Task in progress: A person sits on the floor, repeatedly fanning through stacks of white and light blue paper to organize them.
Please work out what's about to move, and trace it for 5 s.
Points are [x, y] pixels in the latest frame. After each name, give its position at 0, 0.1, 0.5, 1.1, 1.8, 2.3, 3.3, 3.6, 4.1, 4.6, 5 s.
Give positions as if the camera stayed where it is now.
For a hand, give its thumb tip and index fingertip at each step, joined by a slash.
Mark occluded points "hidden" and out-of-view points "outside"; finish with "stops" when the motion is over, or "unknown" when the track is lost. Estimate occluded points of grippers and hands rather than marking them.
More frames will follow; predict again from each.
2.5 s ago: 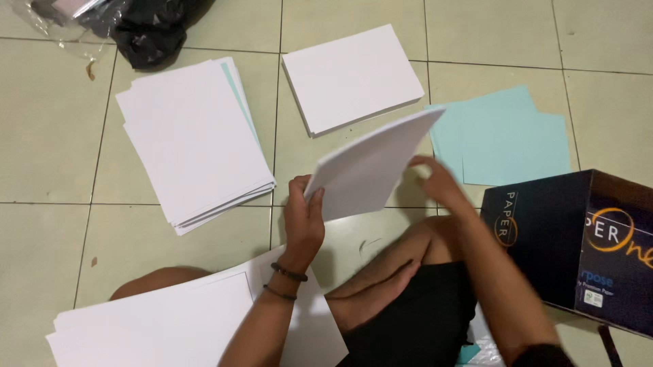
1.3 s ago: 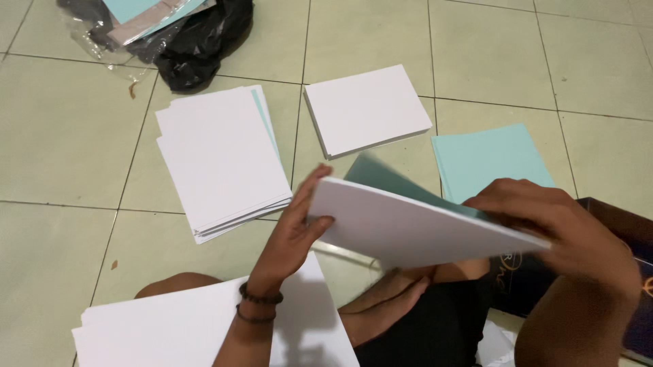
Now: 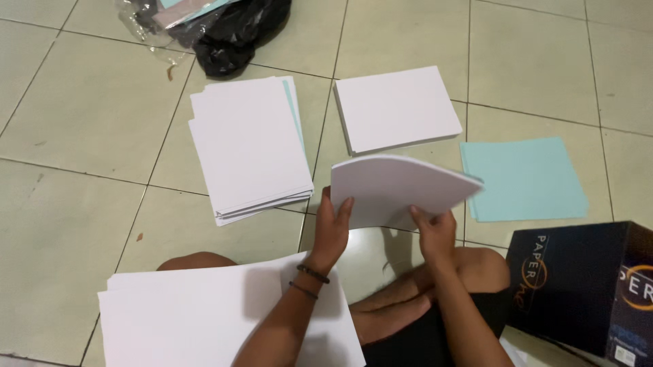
thin bundle of white paper: [398, 191] [403, 193] [395, 156] [231, 122] [235, 143] stops
fanned stack of white paper: [225, 316] [225, 316] [225, 316] [225, 316] [220, 325] [235, 299] [220, 281] [218, 282] [214, 281] [216, 282] [220, 284]
left hand: [350, 196]/[347, 185] [351, 198]/[347, 187] [330, 169]/[316, 159] [198, 197]/[189, 186] [276, 249]/[258, 268] [264, 210]/[253, 241] [249, 206]/[234, 237] stops
right hand: [412, 210]/[428, 194] [414, 212]/[429, 196] [411, 200]/[421, 180] [299, 162]/[301, 157] [323, 247]/[329, 251] [347, 260]/[339, 254] [350, 307]/[331, 283] [344, 317]/[327, 291] [338, 325]/[319, 291] [341, 320]/[322, 293] [341, 295]/[344, 300]

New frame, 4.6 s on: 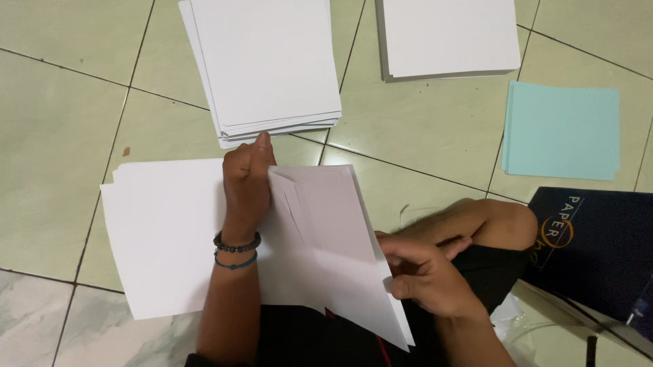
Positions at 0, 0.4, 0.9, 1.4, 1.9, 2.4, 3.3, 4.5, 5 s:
right hand: [390, 287]/[361, 251] [382, 254]/[385, 261] [390, 267]/[365, 243] [383, 273]/[365, 247] [386, 264]/[370, 231] [384, 276]/[369, 235] [381, 273]/[369, 234] [379, 260]/[374, 218] [375, 268]/[367, 230]

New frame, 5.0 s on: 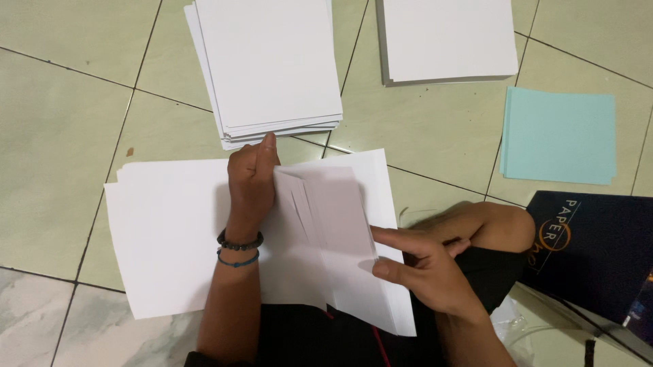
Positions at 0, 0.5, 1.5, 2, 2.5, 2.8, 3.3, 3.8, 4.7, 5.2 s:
left hand: [270, 140]/[264, 177] [270, 140]/[258, 177] [298, 171]/[266, 180] [291, 170]/[263, 183] [293, 172]/[264, 182] [291, 171]/[262, 181] stops
right hand: [376, 268]/[368, 231] [379, 250]/[380, 204] [370, 271]/[362, 230] [371, 265]/[367, 224] [368, 268]/[361, 229] [370, 252]/[375, 200] [364, 267]/[363, 223] [370, 251]/[362, 218] [360, 271]/[359, 223] [363, 256]/[368, 204]

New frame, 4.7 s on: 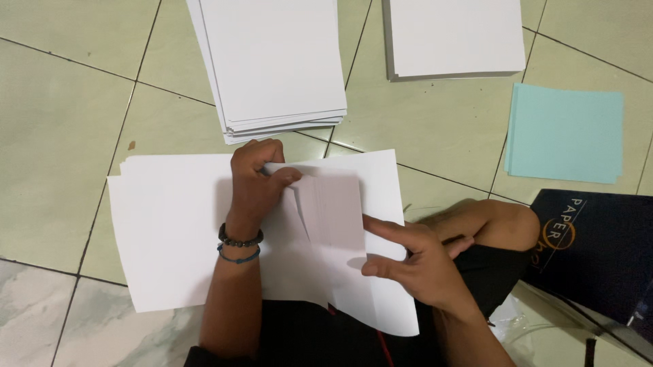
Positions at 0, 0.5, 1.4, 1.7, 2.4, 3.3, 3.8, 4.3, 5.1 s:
fanned stack of white paper: [257, 232] [257, 231] [258, 228] [255, 227] [249, 241] [263, 250] [284, 234] stops
thin bundle of white paper: hidden hidden hidden hidden [360, 223] [494, 168] [555, 155] [529, 180] [473, 140]
left hand: [296, 169]/[268, 176] [293, 170]/[265, 176] [314, 161]/[286, 173] [312, 151]/[314, 147] [282, 142]/[283, 169] [296, 172]/[301, 180] [302, 147]/[309, 148] [416, 188]/[398, 121] [420, 142]/[418, 127]
right hand: [363, 266]/[363, 218] [367, 252]/[372, 199] [381, 225]/[409, 153] [377, 215]/[428, 146] [358, 294]/[380, 268] [497, 219]/[506, 208] [575, 197]/[617, 180] [538, 197]/[564, 182] [482, 156]/[503, 141]

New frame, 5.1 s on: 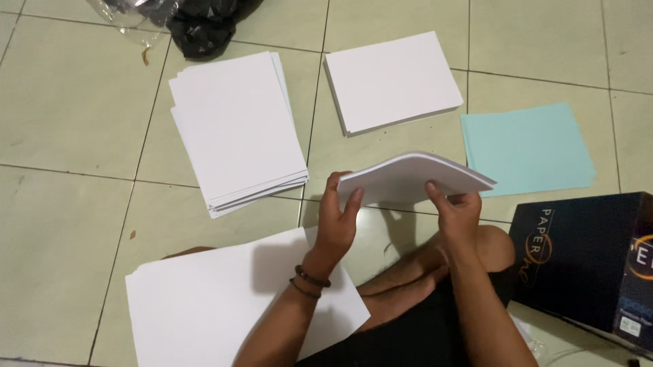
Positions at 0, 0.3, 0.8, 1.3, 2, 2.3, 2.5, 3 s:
thin bundle of white paper: [410, 180] [402, 192] [399, 188] [398, 177] [395, 173] stops
light blue paper sheet: [529, 149] [529, 149] [529, 149] [529, 149] [530, 146] [530, 145] [526, 145] [493, 150]
left hand: [359, 192]/[355, 180] [349, 201]/[342, 190] [348, 200]/[345, 191] [343, 200]/[346, 194] [342, 197]/[344, 194] [341, 197]/[344, 194] [343, 196]/[347, 192] [339, 200]/[339, 193]
right hand: [428, 191]/[444, 174] [414, 200]/[428, 186] [415, 205]/[422, 183] [486, 187]/[509, 173] [488, 189]/[503, 179] [494, 185]/[494, 185] [502, 171]/[501, 172] [433, 196]/[443, 180]

